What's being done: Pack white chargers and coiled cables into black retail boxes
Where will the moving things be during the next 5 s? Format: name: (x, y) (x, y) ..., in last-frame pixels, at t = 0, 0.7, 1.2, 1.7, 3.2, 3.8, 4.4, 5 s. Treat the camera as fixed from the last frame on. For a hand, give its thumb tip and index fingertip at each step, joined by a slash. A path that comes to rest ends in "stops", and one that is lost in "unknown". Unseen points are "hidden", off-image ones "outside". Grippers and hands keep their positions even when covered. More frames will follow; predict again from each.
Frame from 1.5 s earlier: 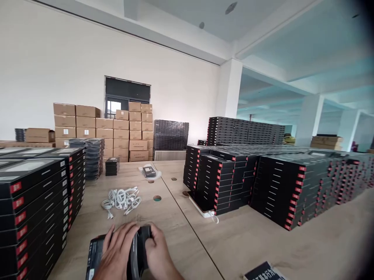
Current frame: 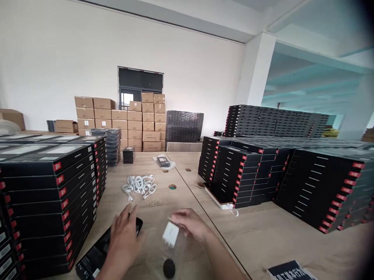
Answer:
coiled white cable: hidden (152, 188) (180, 210) (177, 213) (169, 215) (163, 223) (159, 221) (158, 220)
left hand: (138, 230)/(138, 207) (159, 256)/(159, 249) (155, 265)/(153, 241) (154, 268)/(155, 242) (167, 223)/(166, 226) (161, 219)/(165, 222) (157, 215)/(161, 229) (159, 227)/(158, 227)
right hand: (173, 214)/(173, 217) (150, 192)/(151, 187) (178, 196)/(176, 205) (178, 204)/(178, 210) (171, 200)/(164, 202) (172, 201)/(170, 206) (170, 212)/(165, 214) (164, 213)/(164, 221)

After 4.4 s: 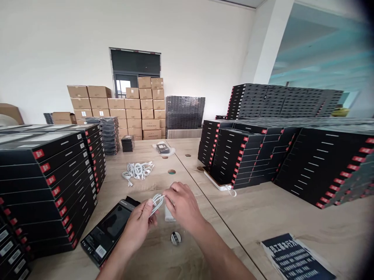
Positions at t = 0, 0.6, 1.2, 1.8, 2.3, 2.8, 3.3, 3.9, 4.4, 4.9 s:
clear tray with white charger: (172, 222) (172, 222) (172, 222) (172, 222) (176, 222) (162, 195) (148, 190) (147, 191) (139, 199) (138, 197)
coiled white cable: (156, 205) (155, 203) (155, 201) (182, 203) (178, 200) (172, 201) (157, 200) (154, 203) (148, 215) (146, 212)
left hand: (153, 199)/(159, 211) (156, 210)/(156, 209) (160, 203)/(160, 207) (160, 228)/(158, 232) (171, 227)/(165, 233) (162, 201)/(150, 192) (149, 197)/(146, 191) (151, 197)/(149, 194) (146, 201)/(147, 192) (143, 199)/(137, 180)
right hand: (167, 196)/(163, 198) (160, 197)/(160, 204) (159, 195)/(166, 188) (182, 179)/(178, 181) (182, 178)/(175, 181) (180, 180)/(173, 175) (167, 190)/(159, 182) (160, 197)/(159, 189) (152, 201)/(148, 196) (159, 190)/(159, 187)

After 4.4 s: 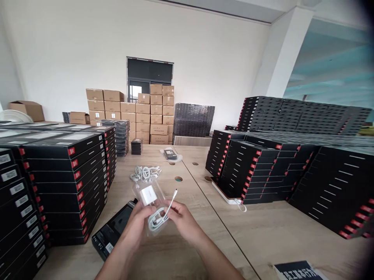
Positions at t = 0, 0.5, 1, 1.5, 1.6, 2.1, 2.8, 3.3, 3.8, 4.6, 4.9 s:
black retail box with window: (116, 232) (116, 232) (116, 232) (116, 232) (116, 232) (116, 232) (116, 232) (116, 232) (116, 232) (134, 226) (133, 218)
clear tray with white charger: (151, 202) (150, 200) (157, 206) (159, 211) (157, 211) (150, 209) (152, 210) (152, 209) (161, 222) (170, 188) (167, 192)
coiled white cable: (158, 219) (157, 215) (162, 222) (162, 229) (160, 228) (154, 225) (155, 225) (155, 224) (158, 241) (159, 192) (156, 199)
left hand: (158, 205)/(157, 196) (154, 202)/(148, 184) (164, 208)/(161, 190) (166, 214)/(164, 198) (163, 215)/(162, 198) (153, 213)/(153, 195) (153, 215)/(153, 196) (148, 215)/(152, 195) (156, 215)/(156, 197) (152, 225)/(151, 196) (150, 216)/(148, 188)
right hand: (163, 205)/(158, 200) (170, 196)/(169, 193) (169, 199)/(165, 193) (170, 207)/(163, 203) (169, 207)/(161, 201) (165, 215)/(158, 192) (166, 207)/(158, 193) (173, 197)/(169, 185) (176, 196)/(169, 193) (188, 189)/(187, 184) (185, 191)/(184, 182)

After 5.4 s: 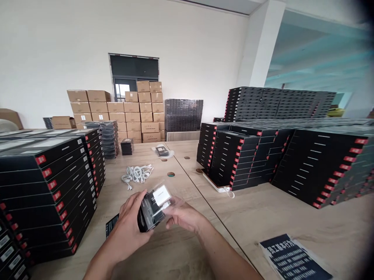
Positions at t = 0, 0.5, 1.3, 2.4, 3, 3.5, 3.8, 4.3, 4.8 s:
black retail box with window: (133, 220) (156, 218) (154, 212) (154, 217) (95, 262) outside outside (49, 269) (49, 269)
clear tray with white charger: (159, 201) (156, 199) (155, 213) (154, 211) (102, 246) outside outside outside outside
coiled white cable: (151, 212) (161, 205) (162, 214) (162, 211) (101, 252) outside outside outside hidden
right hand: (162, 207)/(159, 200) (173, 189)/(165, 191) (164, 196)/(162, 199) (163, 199)/(159, 187) unknown

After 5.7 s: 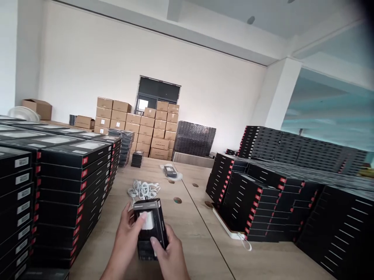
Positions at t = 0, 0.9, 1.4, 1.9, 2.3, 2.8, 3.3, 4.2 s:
black retail box with window: (150, 229) (145, 244) (139, 234) (100, 256) (105, 251) stops
clear tray with white charger: (148, 223) hidden hidden (171, 246) (159, 253) (159, 271) stops
coiled white cable: hidden hidden hidden hidden hidden (148, 188) (159, 234) (164, 232)
left hand: (145, 212)/(134, 202) (148, 260)/(168, 223) (148, 240)/(157, 210) (141, 232)/(142, 209) (159, 268)/(166, 240) (160, 248)/(154, 223) (158, 226)/(161, 238) (158, 223)/(159, 240)
right hand: (151, 238)/(150, 225) (169, 246)/(161, 221) (160, 234)/(162, 234) (180, 221)/(177, 227) (159, 208)/(157, 212) (148, 187)/(148, 187) (170, 222)/(170, 221) (174, 222)/(170, 215)

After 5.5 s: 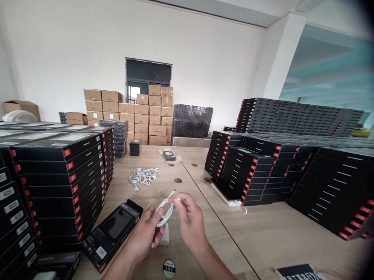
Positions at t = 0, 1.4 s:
coiled white cable: (165, 211) (164, 219)
left hand: (163, 206)/(162, 218) (162, 215)/(159, 221)
right hand: (176, 197)/(173, 199) (178, 221)/(176, 225)

